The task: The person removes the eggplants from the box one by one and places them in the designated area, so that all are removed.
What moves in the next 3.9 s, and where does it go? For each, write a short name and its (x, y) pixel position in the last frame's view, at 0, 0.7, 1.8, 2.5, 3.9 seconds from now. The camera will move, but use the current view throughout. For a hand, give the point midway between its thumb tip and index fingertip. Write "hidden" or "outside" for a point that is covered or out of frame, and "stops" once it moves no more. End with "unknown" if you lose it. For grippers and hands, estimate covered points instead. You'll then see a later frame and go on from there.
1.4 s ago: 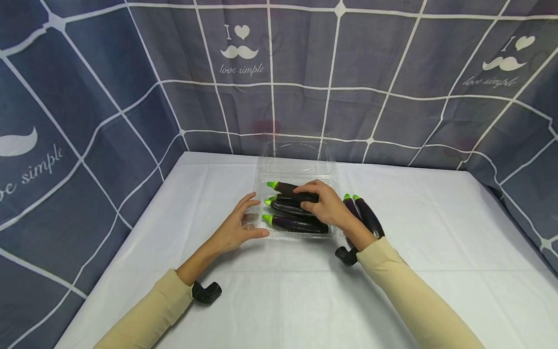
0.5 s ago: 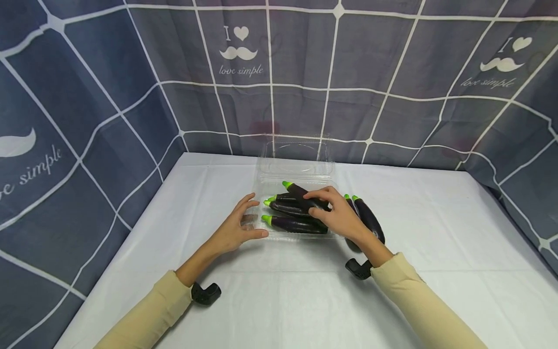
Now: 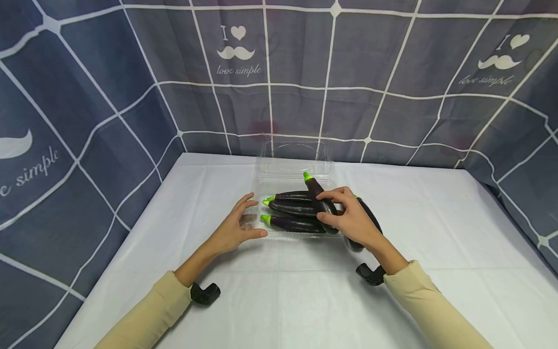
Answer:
dark purple eggplant with green stem: (322, 201) (340, 208) (379, 216) (390, 223) (387, 224)
right hand: (315, 208) (335, 211) (374, 219) (388, 221) (383, 221)

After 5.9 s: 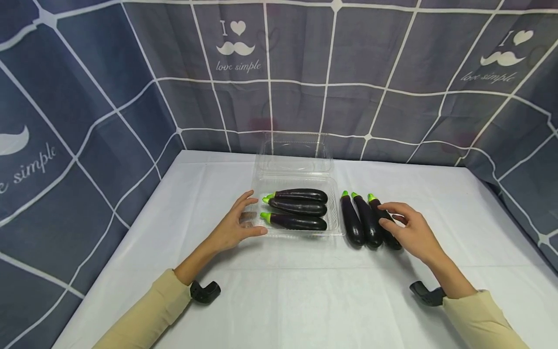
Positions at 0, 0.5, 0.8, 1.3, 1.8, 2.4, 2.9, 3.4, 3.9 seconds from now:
right hand: (379, 215) (364, 216) (354, 218) (335, 219) (306, 214) (293, 216) (292, 221) stops

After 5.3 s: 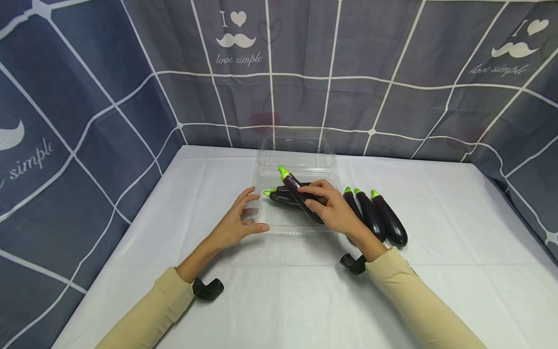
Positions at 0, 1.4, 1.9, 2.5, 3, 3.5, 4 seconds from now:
dark purple eggplant with green stem: (302, 195) (335, 197) (350, 201) (361, 207) (369, 209) (377, 212) (387, 216)
right hand: (299, 196) (332, 190) (348, 194) (357, 200) (364, 204) (371, 209) (381, 210)

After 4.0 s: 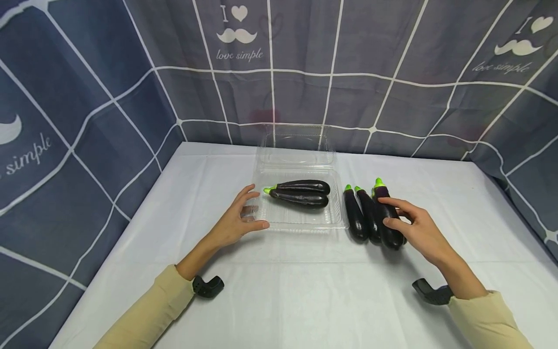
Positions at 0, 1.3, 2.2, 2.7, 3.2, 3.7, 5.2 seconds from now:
dark purple eggplant with green stem: (388, 214) (413, 217) (409, 216) stops
right hand: (382, 209) (408, 210) (405, 210) (401, 212) (401, 210) (402, 210) (382, 203)

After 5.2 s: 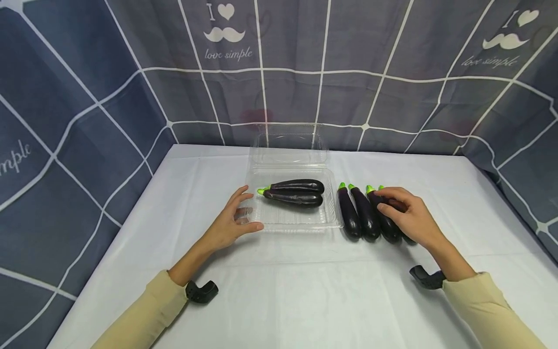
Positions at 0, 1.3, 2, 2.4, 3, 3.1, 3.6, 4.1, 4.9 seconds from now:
right hand: (377, 200) (339, 202) (308, 200) (298, 194) (290, 196) (289, 197) (285, 204) (283, 208) (283, 211)

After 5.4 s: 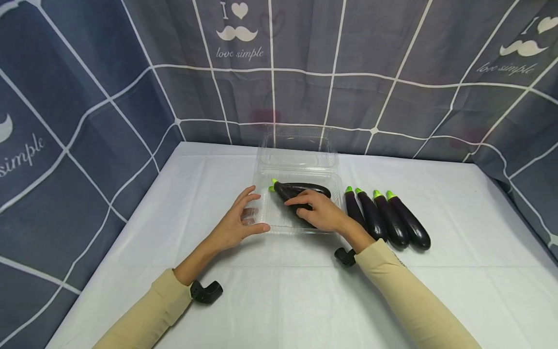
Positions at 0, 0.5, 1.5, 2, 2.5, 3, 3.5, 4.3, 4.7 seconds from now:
glossy black eggplant with green stem: (295, 203) (298, 196) (304, 188) (313, 192) (324, 199) (334, 200) (346, 200) (364, 207) (375, 208)
right hand: (290, 209) (291, 202) (296, 190) (306, 193) (317, 199) (328, 201) (340, 202) (360, 207) (373, 208)

